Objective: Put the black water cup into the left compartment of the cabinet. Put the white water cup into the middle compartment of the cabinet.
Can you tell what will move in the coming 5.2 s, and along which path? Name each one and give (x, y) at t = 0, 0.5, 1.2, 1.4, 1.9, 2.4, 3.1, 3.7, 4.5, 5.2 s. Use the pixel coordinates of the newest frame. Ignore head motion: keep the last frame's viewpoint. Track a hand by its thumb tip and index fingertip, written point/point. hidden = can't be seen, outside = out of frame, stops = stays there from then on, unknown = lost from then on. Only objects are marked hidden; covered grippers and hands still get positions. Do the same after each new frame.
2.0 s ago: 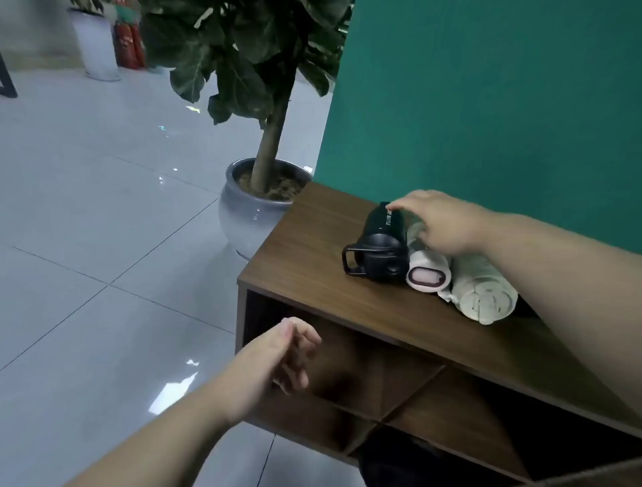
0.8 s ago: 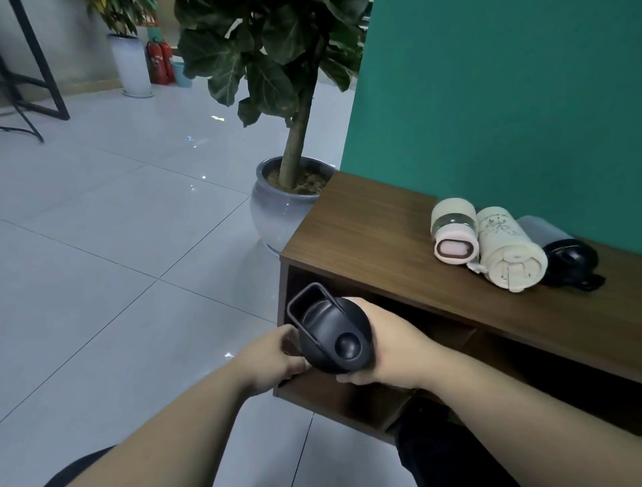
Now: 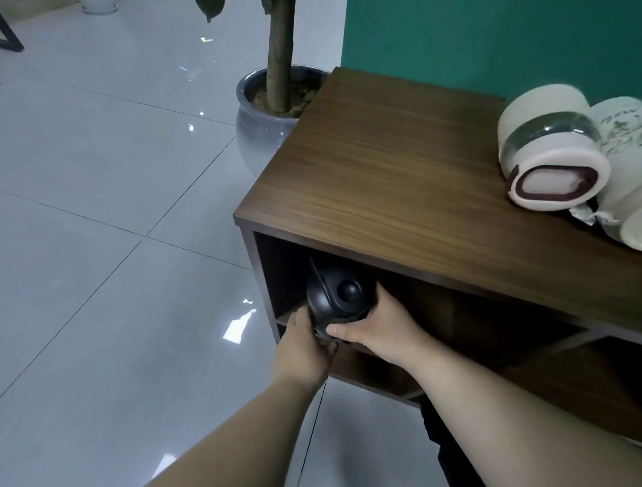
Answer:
glass cup with white sleeve and pink lid: (551, 147) (551, 147) (551, 147) (551, 147) (551, 147) (551, 147) (549, 126) (549, 316) (423, 326) (423, 320)
left hand: (338, 333)/(320, 315) (336, 330)/(319, 311) (323, 328)/(309, 300) (320, 327)/(308, 301) (327, 335)/(315, 307) (356, 348)/(339, 350) (440, 356)/(427, 356) (393, 397)/(386, 358) (429, 373)/(408, 338) (413, 354)/(391, 314)
right hand: (329, 336)/(341, 286) (332, 333)/(340, 285) (318, 325)/(347, 285) (313, 320)/(352, 286) (335, 350)/(364, 309) (427, 348)/(415, 321) (505, 147)/(594, 142) (597, 287)/outside (420, 344)/(435, 293) (420, 332)/(446, 291)

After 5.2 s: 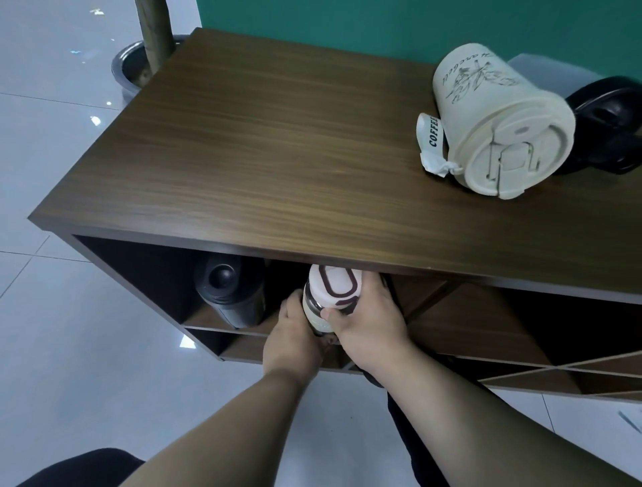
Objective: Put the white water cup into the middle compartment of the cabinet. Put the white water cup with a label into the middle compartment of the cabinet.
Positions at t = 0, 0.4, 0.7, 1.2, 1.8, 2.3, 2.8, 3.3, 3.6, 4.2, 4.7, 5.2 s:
cream coffee tumbler with label strap: (500, 120) (500, 120) (500, 120) (500, 120) (488, 109) (495, 117) (573, 373) (455, 315) (445, 310) (449, 312) (456, 309) (454, 306)
left hand: (329, 331)/(305, 295) (321, 335)/(291, 282) (326, 341)/(293, 280) (335, 359)/(315, 326) (389, 346)/(391, 333) (408, 359)/(411, 343) (491, 438)/(473, 344) (459, 357)/(445, 324) (453, 343)/(432, 327) (442, 348)/(415, 325) (439, 335)/(429, 327) (417, 337)/(417, 342)
right hand: (323, 310)/(346, 264) (312, 314)/(346, 272) (309, 317)/(346, 270) (368, 361)/(370, 278) (452, 157)/(594, 94) (512, 137)/outside outside (473, 341)/(501, 299) (454, 323)/(485, 278) (467, 347)/(463, 294) (446, 333)/(467, 298) (431, 318)/(479, 297)

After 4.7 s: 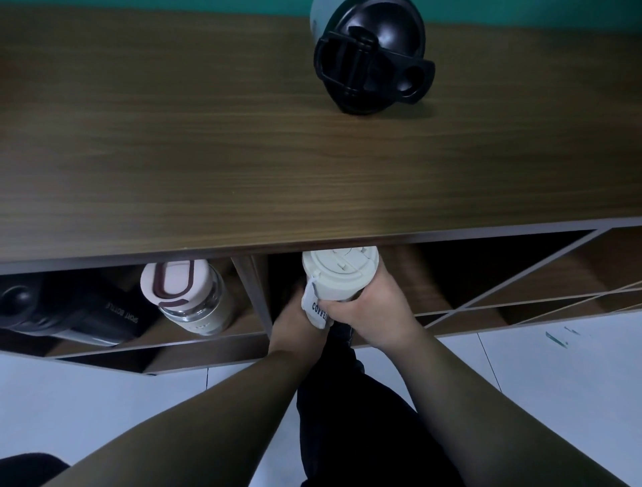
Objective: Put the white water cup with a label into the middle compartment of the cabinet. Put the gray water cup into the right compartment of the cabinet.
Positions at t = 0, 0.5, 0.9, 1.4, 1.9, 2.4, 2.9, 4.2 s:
gray shaker bottle with black lid: (367, 50) (367, 50) (367, 50) (367, 50) (367, 50) (367, 50) (352, 29) (430, 292)
left hand: (331, 305)/(325, 298) (316, 311)/(317, 315) (319, 310)/(320, 315) (337, 312)/(324, 303) (311, 358)/(298, 331) (283, 347)/(286, 325) (293, 331)/(298, 326) (430, 321)/(421, 287)
right hand: (317, 304)/(334, 263) (304, 291)/(357, 258) (306, 296)/(356, 258) (306, 306)/(354, 258) (386, 347)/(380, 308) (324, 95)/(443, 4) (324, 88)/outside (423, 334)/(461, 255)

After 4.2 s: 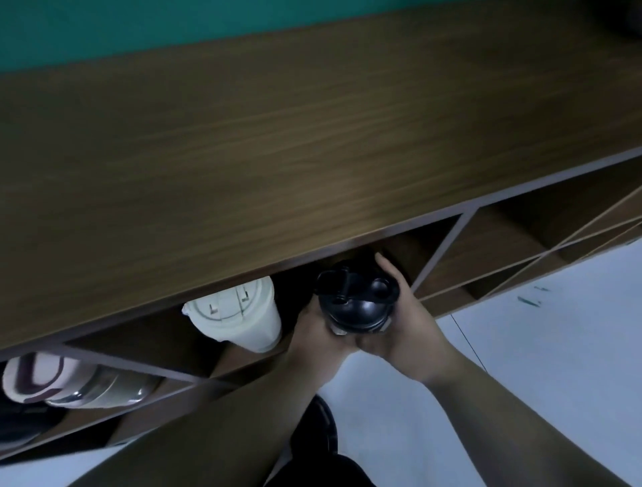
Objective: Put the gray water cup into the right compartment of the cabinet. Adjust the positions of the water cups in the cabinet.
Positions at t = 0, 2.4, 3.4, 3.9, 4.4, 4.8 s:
gray shaker bottle with black lid: (356, 300) (352, 283) (372, 275) stops
left hand: (363, 330)/(350, 296) (342, 313)/(331, 293) (274, 400)/(256, 360) (255, 346)/(227, 300) (246, 342)/(229, 301) (237, 386)/(219, 333)
right hand: (350, 350)/(375, 256) (322, 296)/(371, 248) (228, 368)/(257, 273) (195, 336)/(229, 286) (194, 341)/(232, 284) (207, 356)/(243, 290)

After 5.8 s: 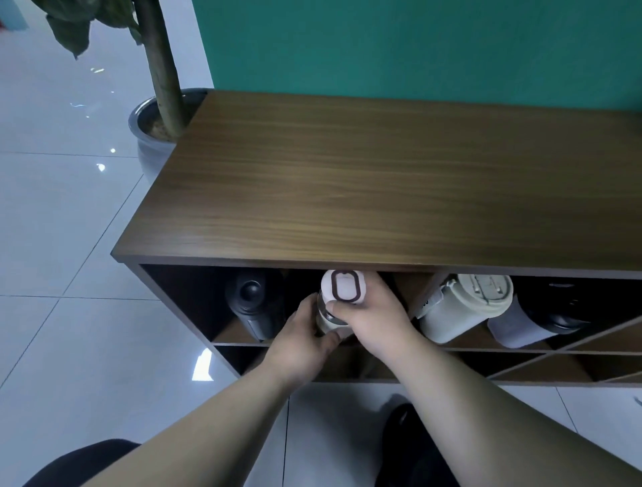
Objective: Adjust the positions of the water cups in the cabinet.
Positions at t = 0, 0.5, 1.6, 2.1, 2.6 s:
left hand: (350, 332)/(330, 301) (335, 326)/(325, 297) (256, 332)/(237, 298) (253, 320)/(243, 302) (262, 325)/(228, 305)
right hand: (330, 306)/(339, 284) (329, 303)/(341, 282) (248, 308)/(261, 276) (253, 312)/(270, 268) (260, 322)/(268, 266)

